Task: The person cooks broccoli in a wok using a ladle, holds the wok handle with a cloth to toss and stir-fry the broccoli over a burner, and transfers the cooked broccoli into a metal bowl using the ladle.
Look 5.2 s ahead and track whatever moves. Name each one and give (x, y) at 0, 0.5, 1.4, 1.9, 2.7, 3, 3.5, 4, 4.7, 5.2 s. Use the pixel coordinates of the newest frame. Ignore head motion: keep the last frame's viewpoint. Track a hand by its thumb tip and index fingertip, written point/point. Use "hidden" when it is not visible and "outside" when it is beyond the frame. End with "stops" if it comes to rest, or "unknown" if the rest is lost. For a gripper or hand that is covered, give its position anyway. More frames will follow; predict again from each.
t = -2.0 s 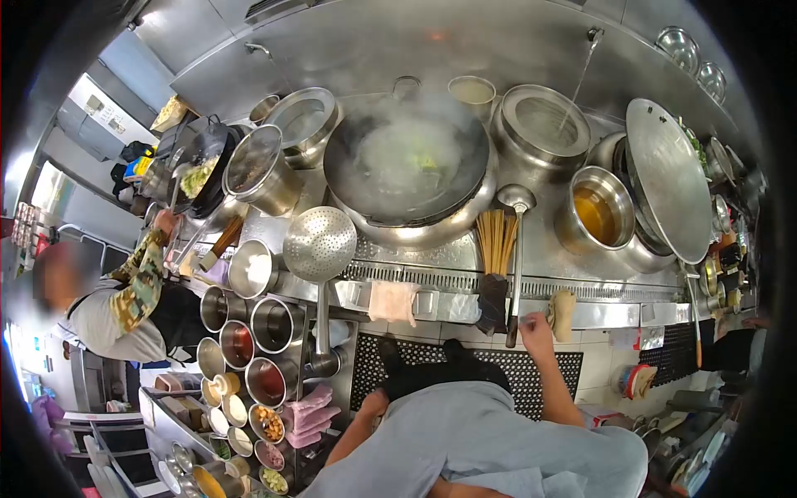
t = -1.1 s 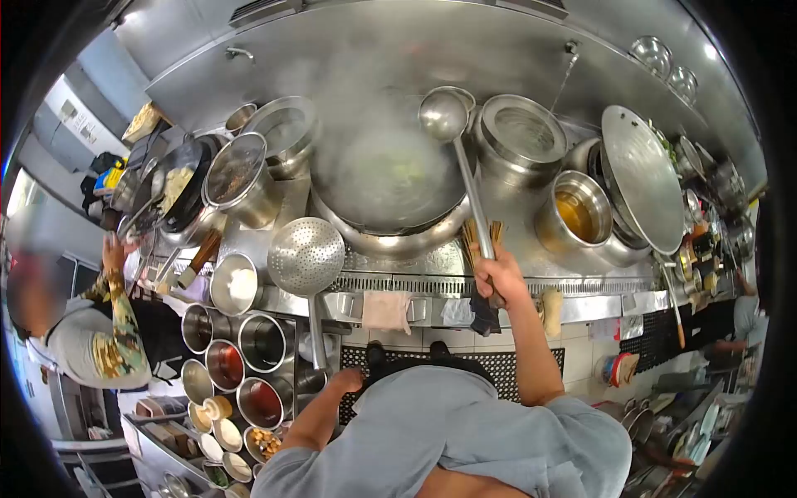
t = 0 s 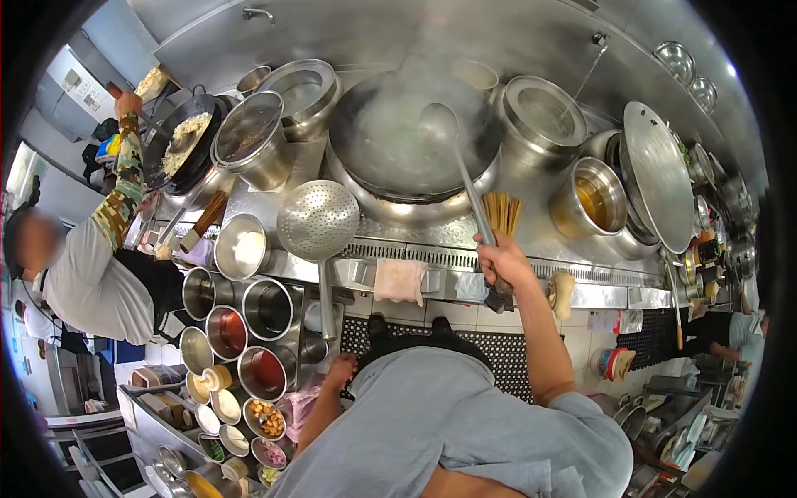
long-handled steel ladle: (467, 182) (451, 189) (512, 185) (444, 166) (480, 181) (537, 224) (528, 235) stops
left hand: (355, 357)/(357, 358) (354, 375)/(355, 372) (358, 360)/(360, 364) (358, 384)/(355, 380) (354, 367)/(356, 370) (357, 369)/(359, 370) (363, 350)/(366, 356) (362, 384)/(359, 383) stops
right hand: (481, 251)/(477, 241) (495, 245)/(478, 239) (521, 268)/(519, 251) (462, 223)/(463, 212) (481, 272)/(488, 262) (533, 304)/(544, 291) (450, 323)/(455, 318) (455, 317)/(454, 314) stops

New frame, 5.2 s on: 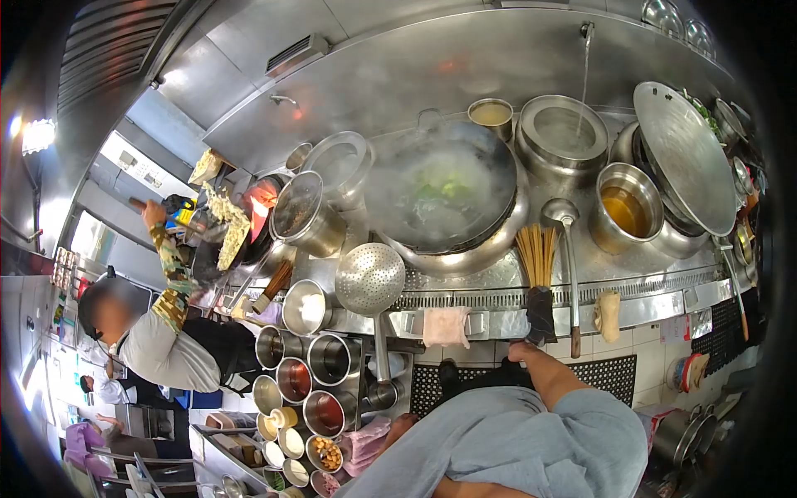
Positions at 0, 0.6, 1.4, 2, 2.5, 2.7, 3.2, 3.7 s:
left hand: (420, 423)/(418, 419) (420, 420)/(419, 414) (418, 420)/(418, 412) (422, 419)/(422, 415) (441, 421)/(443, 414) (436, 422)/(437, 419) (429, 429)/(431, 428) (382, 423)/(383, 424)
right hand: (512, 357)/(513, 353) (511, 358)/(512, 354) (511, 358)/(512, 355) (511, 359)/(513, 354) (532, 366)/(535, 374) (549, 376)/(554, 377) (547, 412)/(546, 418) (537, 451)/(537, 455)

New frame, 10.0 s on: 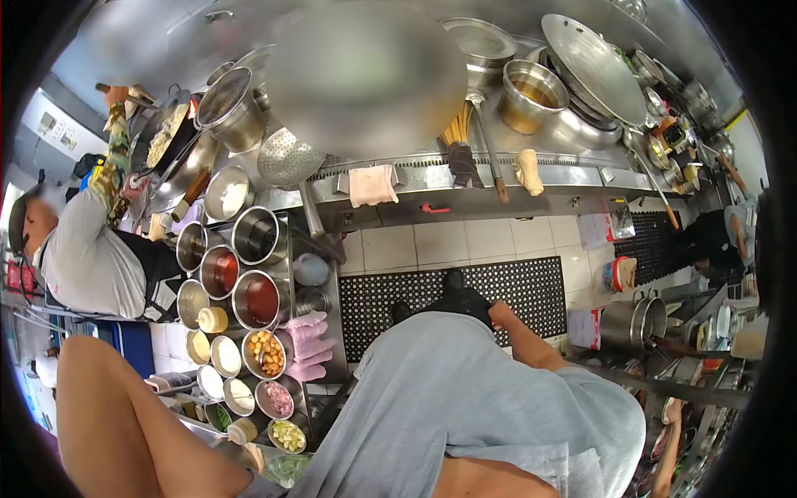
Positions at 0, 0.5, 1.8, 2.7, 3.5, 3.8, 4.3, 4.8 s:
rolled beige cloth: (528, 172) (528, 172) hidden hidden (486, 173) (421, 245) (393, 242) (371, 311)

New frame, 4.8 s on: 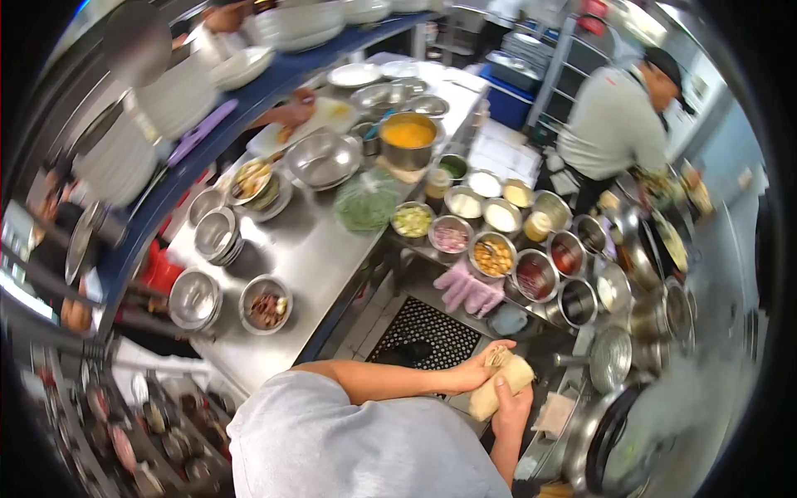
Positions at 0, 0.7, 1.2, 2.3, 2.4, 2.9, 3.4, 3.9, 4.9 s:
long-handled steel ladle: hidden hidden hidden outside outside (629, 453) (624, 457) (628, 452) (628, 469)
rolled beige cloth: (501, 382) (453, 360) (467, 338) (505, 363) (512, 359) (490, 331) (487, 339) (489, 337) (503, 342)
left hand: (508, 371)/(516, 345) (451, 374)/(477, 360) (463, 345)/(488, 346) (500, 373)/(514, 363) (507, 372)/(517, 357) (492, 338)/(498, 327) (489, 350)/(494, 336) (493, 350)/(498, 336) (507, 352)/(507, 339)
right hand: (500, 379)/(511, 363) (472, 375)/(477, 373) (559, 464)/(579, 464) outside outside (612, 460)/(608, 462) (609, 472)/(611, 464) (602, 469)/(602, 464) (590, 472)/(590, 475)

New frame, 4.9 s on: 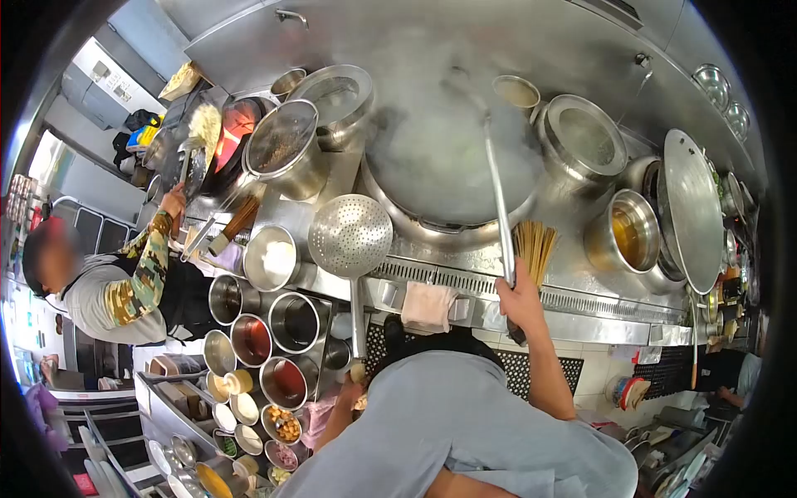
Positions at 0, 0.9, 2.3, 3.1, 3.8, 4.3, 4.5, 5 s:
long-handled steel ladle: (494, 178) (500, 197) (512, 196) (509, 225) (572, 210) (545, 208) (482, 196) (472, 211)
left hand: (368, 378)/(355, 372) (373, 380)/(356, 367) (368, 384)/(355, 374) (370, 380)/(360, 372) (373, 379)/(358, 370) (372, 378)/(362, 363) (369, 377)/(359, 366) (371, 396)/(360, 385)
right hand: (498, 282)/(503, 268) (497, 283)/(498, 275) (507, 285)/(510, 279) (516, 310)/(516, 301) (572, 301)/(564, 288) (546, 297)/(542, 285) (505, 275)/(499, 264) (508, 275)/(499, 269)

